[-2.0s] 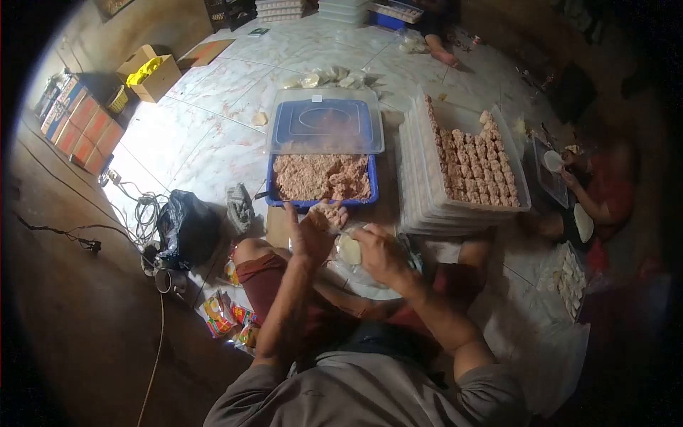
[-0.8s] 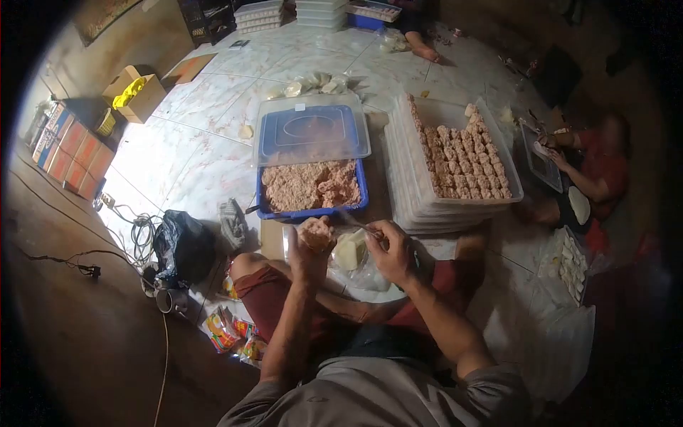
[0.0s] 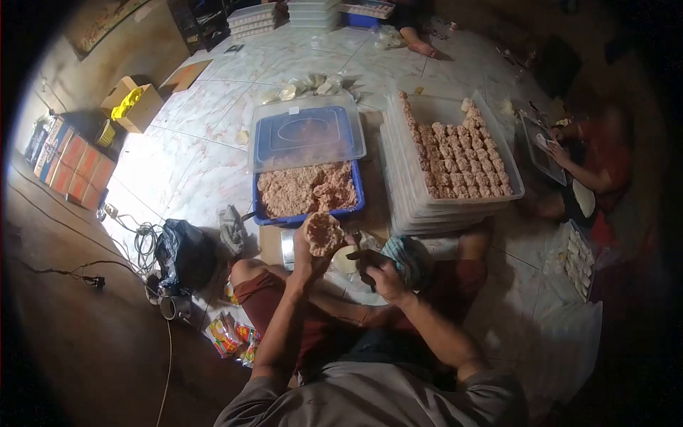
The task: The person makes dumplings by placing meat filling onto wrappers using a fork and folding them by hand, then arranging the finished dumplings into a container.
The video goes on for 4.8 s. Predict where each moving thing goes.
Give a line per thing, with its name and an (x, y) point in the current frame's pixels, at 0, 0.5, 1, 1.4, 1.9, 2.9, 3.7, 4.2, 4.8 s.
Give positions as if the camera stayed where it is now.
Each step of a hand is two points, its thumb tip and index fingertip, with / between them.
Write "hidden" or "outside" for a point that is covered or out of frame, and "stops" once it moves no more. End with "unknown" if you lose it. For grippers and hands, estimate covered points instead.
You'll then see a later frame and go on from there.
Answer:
metal fork: (359, 254) (357, 259) (361, 257) (366, 244) (373, 250) (332, 215) (340, 245) (353, 245) (345, 243)
meat-filled dumpling: (323, 233) (331, 238) (303, 233) (321, 239) (309, 238) (298, 234) (332, 238) stops
left hand: (341, 235)/(333, 226) (358, 246)/(339, 237) (338, 250)/(324, 232) (345, 245)/(332, 233) (339, 246)/(322, 229) (320, 236)/(311, 232) (336, 247)/(324, 231) (345, 247)/(337, 231) (345, 244)/(337, 231)
right hand: (363, 266)/(351, 260) (356, 270)/(347, 262) (366, 275)/(354, 272) (372, 264)/(363, 259) (376, 261)/(370, 256) (342, 223)/(339, 219) (364, 256)/(357, 251) (376, 253)/(369, 250) (368, 252)/(362, 248)

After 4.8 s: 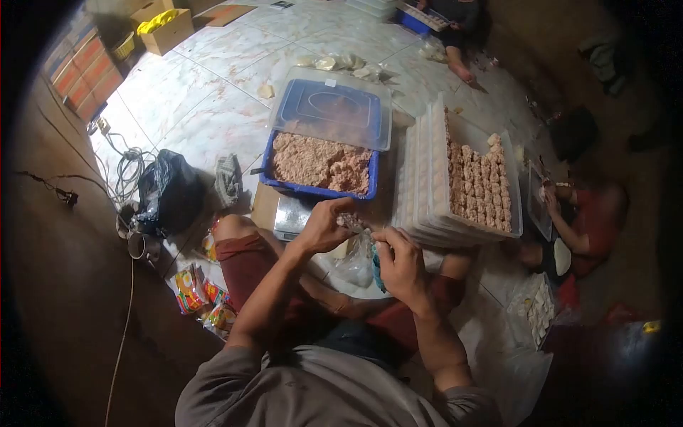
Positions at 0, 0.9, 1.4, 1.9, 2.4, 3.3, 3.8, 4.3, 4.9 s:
metal fork: (366, 228) (398, 225) (395, 257) (389, 252) (394, 225) (349, 183) (368, 183) (354, 224) (356, 220)
meat-filled dumpling: (347, 221) (326, 213) (482, 135) (494, 150) (495, 139) stops
meat-filled dumpling: hidden hidden hidden hidden hidden (340, 233) (332, 198) (321, 206) (334, 217)
left hand: (357, 229)/(354, 215) (346, 228)/(342, 208) (500, 144)/(490, 139) (514, 147)/(492, 145) (388, 112)/(373, 129) (344, 243)/(346, 236) (315, 174)/(340, 188) (286, 180)/(331, 181) (304, 190)/(350, 196)
right hand: (387, 244)/(382, 238) (414, 244)/(412, 239) (396, 264)/(391, 261) (399, 264)/(391, 260) (410, 237)/(410, 231) (361, 186)/(360, 185) (379, 190)/(375, 182) (374, 243)/(368, 234) (372, 243)/(366, 233)

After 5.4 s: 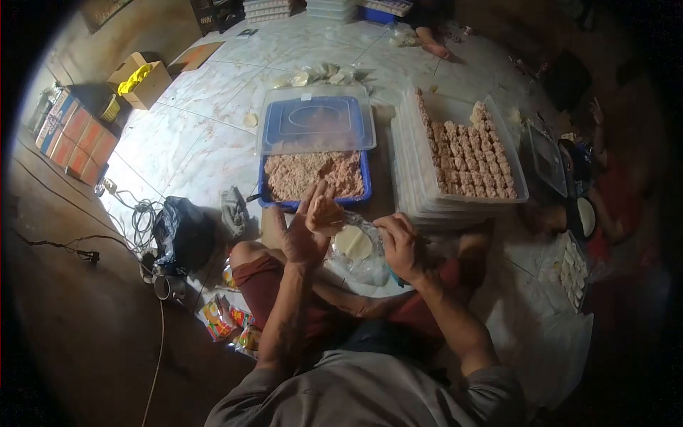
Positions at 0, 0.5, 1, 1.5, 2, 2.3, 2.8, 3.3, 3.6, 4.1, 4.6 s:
metal fork: (365, 223) (364, 224) (368, 229) (367, 243) (372, 213) (376, 235) (379, 242) (378, 247) (364, 252) (369, 250) (372, 248)
meat-filled dumpling: (324, 215) (335, 216) (340, 229) (347, 229) (355, 248) (336, 224) (331, 216) (324, 224) (341, 235) (347, 231) (343, 228)
left hand: (269, 206)/(318, 182) (303, 210)/(338, 199) (306, 216)/(342, 206) (306, 216)/(342, 216) (354, 243)/(363, 224) (352, 233)/(344, 216) (350, 224)/(341, 212) (356, 238)/(332, 224) (365, 245)/(349, 225) (372, 241)/(355, 223) (373, 244)/(353, 225)
right hand: (385, 231)/(380, 223) (384, 239)/(380, 232) (387, 239)/(384, 234) (383, 248)/(380, 246) (364, 236)/(360, 229) (381, 244)/(373, 238) (382, 260)/(374, 259) (383, 263)/(375, 259) (368, 269)/(357, 261) (376, 264)/(370, 255) (377, 259)/(375, 254)

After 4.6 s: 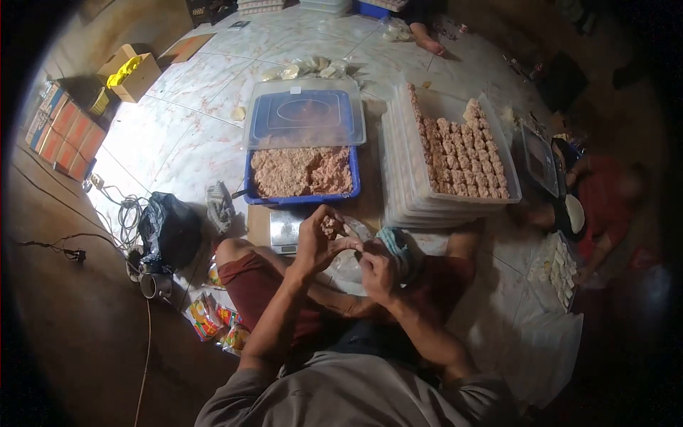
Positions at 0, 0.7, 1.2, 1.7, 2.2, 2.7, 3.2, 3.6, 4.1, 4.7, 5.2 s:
metal fork: (361, 248) (368, 226) (369, 237) (353, 236) (351, 186) (352, 234) (349, 223) (351, 220) (339, 169) stops
meat-filled dumpling: (331, 227) (321, 230) (310, 229) (327, 227) (305, 231) (324, 231) (320, 225) (315, 225) (306, 203) (478, 86) (463, 107)
left hand: (361, 244)/(341, 223) (339, 245)/(327, 228) (335, 247)/(325, 226) (333, 237)/(323, 226) (333, 247)/(318, 225) (332, 241)/(323, 220) (342, 236)/(333, 219) (332, 232)/(324, 209) (307, 212)/(303, 192) (270, 217)/(286, 216) (272, 217)/(286, 216)
right hand: (366, 258)/(363, 254) (373, 244)/(371, 242) (389, 248)/(385, 243) (367, 243)/(362, 238) (354, 185)/(353, 184) (367, 245)/(358, 237) (371, 237)/(363, 229) (366, 231)/(360, 224) (310, 204)/(307, 177) (468, 90)/(476, 82) (459, 103)/(469, 97)

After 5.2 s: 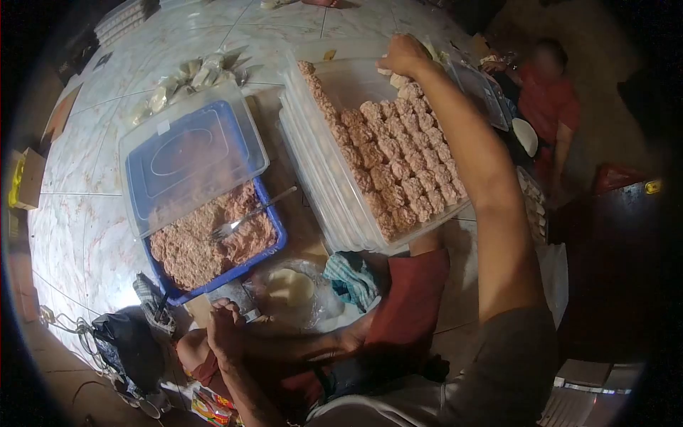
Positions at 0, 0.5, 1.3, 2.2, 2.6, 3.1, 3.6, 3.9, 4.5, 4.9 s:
metal fork: (250, 216) (250, 216) (250, 216) (250, 216) (250, 216) (242, 221) (255, 202) (258, 205) (263, 211) (272, 278)
meat-filled dumpling: (385, 67) (387, 66) (401, 61) stops
meat-filled dumpling: hidden hidden hidden hidden hidden hidden hidden hidden (278, 304) (240, 286)
teal striped cloth: (351, 279) (351, 279) (351, 279) (313, 285) (353, 264) (362, 284) stops
left hand: (206, 315)/(219, 302) (210, 307)/(224, 297) (234, 315)/(237, 310) (296, 303)/(327, 283) (295, 305)/(284, 294) (286, 301)/(285, 290) (292, 298)/(291, 282) (288, 294)/(291, 287) (263, 298)/(278, 292) (179, 306)/(222, 262)
right hand: (380, 65)/(392, 54) (384, 65)/(385, 53) (504, 205)/(496, 201) (347, 298)/(339, 280) (365, 283)/(358, 266) (252, 221)/(248, 215) (250, 203)/(251, 199) (256, 221)/(255, 222) (268, 230)/(269, 231) (293, 292)/(279, 286)

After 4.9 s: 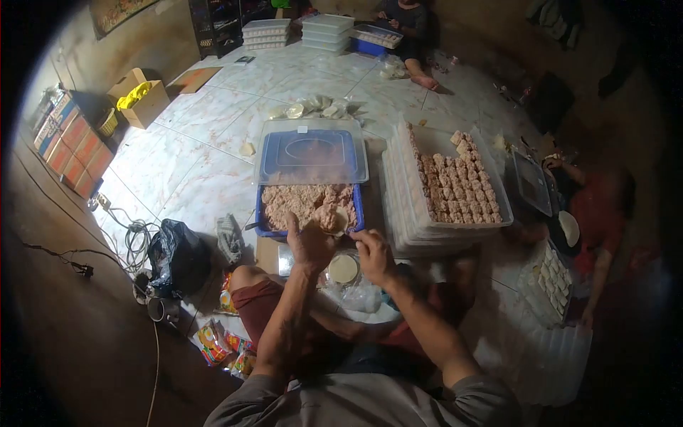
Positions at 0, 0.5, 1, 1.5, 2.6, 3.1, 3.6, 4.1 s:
metal fork: (348, 237) (346, 261) (354, 216) (341, 251) (363, 267) (359, 250) (375, 275) (369, 276)
meat-filled dumpling: (332, 221) (317, 255) (315, 268) (317, 243) (342, 268) (360, 281) (351, 258) (330, 253)
left hand: (286, 213)/(328, 203) (282, 245)/(312, 234) (291, 252)/(318, 253) (283, 229)/(321, 224) (304, 248)/(344, 254) (364, 268)/(375, 258) (375, 264)/(362, 258) (355, 260)/(341, 246)
right hand: (363, 239)/(356, 230) (370, 265)/(364, 263) (361, 214)/(361, 217) (362, 256)/(356, 253) (381, 280)/(370, 273) (371, 277)/(366, 267) (384, 284)/(377, 276) (377, 296)/(365, 289)

